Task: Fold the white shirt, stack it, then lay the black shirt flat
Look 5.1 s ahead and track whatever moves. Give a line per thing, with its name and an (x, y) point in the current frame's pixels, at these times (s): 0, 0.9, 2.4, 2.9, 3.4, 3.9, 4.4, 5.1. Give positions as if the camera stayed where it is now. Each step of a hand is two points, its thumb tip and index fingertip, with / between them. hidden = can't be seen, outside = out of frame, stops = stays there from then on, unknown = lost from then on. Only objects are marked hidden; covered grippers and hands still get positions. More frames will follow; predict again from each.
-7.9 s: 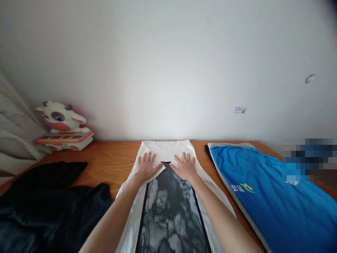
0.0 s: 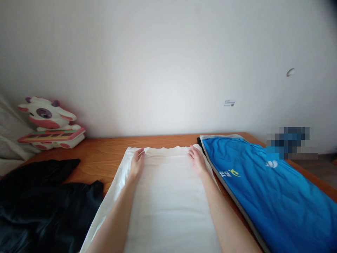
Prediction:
white T-shirt with dark print: (167, 200) (164, 193) (232, 171) (269, 187) (287, 187) (265, 193) (261, 188) (270, 187)
left hand: (145, 153)/(146, 149) (139, 157)/(134, 154) (197, 109)/(190, 112) (268, 158)/(266, 155) outside (213, 142)/(205, 139) (212, 134)/(211, 132) (265, 200)/(262, 181)
right hand: (193, 147)/(189, 145) (190, 156)/(191, 150) (307, 163)/(315, 181) (324, 186)/(322, 187) (329, 187)/(324, 185) (317, 189)/(319, 192) (314, 195)/(309, 184) (281, 205)/(281, 186)

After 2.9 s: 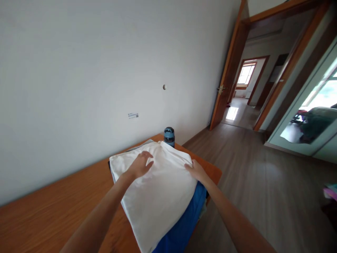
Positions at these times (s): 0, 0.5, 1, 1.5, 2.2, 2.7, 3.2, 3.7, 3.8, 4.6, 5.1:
left hand: (153, 163)/(153, 160) outside (120, 164)/(114, 163) (116, 156)/(117, 153) (154, 204)/(155, 185) outside outside outside outside unknown
right hand: (185, 164)/(187, 164) (188, 163)/(188, 161) (184, 168)/(187, 167) (182, 174)/(181, 166) (166, 198)/(168, 179) (138, 244)/(142, 212) outside outside outside outside outside

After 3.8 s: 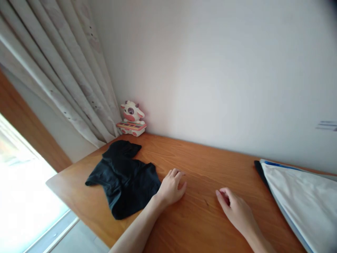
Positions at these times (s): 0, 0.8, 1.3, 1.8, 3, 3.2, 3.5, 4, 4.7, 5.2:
black T-shirt with pink logo: (124, 177) (146, 188) (225, 187) (225, 189) (230, 187) (226, 185) (223, 182) (236, 195) (255, 213) (212, 213)
left hand: (184, 183)/(187, 176) (157, 183)/(150, 173) (216, 205)/(218, 200) (175, 178)/(188, 170) (184, 173)/(184, 171) (188, 184)/(193, 173) (197, 191)/(195, 169) (194, 185)/(197, 168) (177, 140)/(177, 138) (182, 195)/(183, 174)
right hand: (217, 192)/(219, 196) (216, 195)/(218, 197) (223, 193)/(224, 193) (220, 213)/(220, 199) (264, 191)/(249, 184) (262, 188)/(251, 182) (219, 204)/(220, 188) (243, 201)/(223, 194) (272, 187)/(269, 184) (248, 213)/(248, 204)

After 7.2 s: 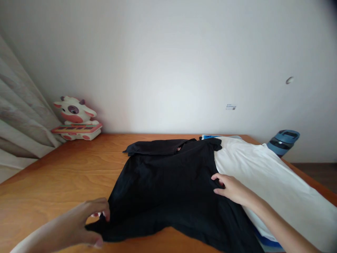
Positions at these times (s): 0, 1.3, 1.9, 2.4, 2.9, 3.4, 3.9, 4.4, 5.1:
black T-shirt with pink logo: (171, 190) (165, 185) (167, 180) (161, 184) (161, 183) (162, 175) (157, 181) (151, 182) (152, 180)
left hand: (103, 226)/(105, 216) (151, 156)/(153, 148) (140, 137)/(138, 138) (137, 151)/(130, 151) (128, 149)/(123, 148) (133, 131)/(131, 127) (139, 163)/(133, 155) (134, 159)/(132, 154) (142, 167)/(141, 156)
right hand: (214, 189)/(210, 179) (182, 156)/(182, 158) (184, 156)/(184, 155) (181, 144)/(182, 153) (187, 145)/(186, 155) (179, 135)/(177, 135) (169, 162)/(172, 153) (195, 148)/(198, 147) (178, 150)/(181, 145)

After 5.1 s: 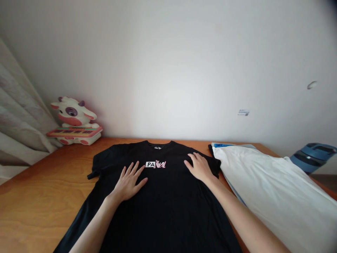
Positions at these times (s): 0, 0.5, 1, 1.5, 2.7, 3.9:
left hand: (146, 180)/(144, 167) (101, 164)/(90, 163) (102, 154)/(101, 156) (144, 178)/(144, 170) (142, 158)/(137, 152) (154, 175)/(151, 163)
right hand: (187, 160)/(189, 154) (183, 166)/(184, 158) (180, 169)/(178, 165) (164, 172)/(162, 167) (149, 178)/(147, 169) (188, 165)/(187, 165)

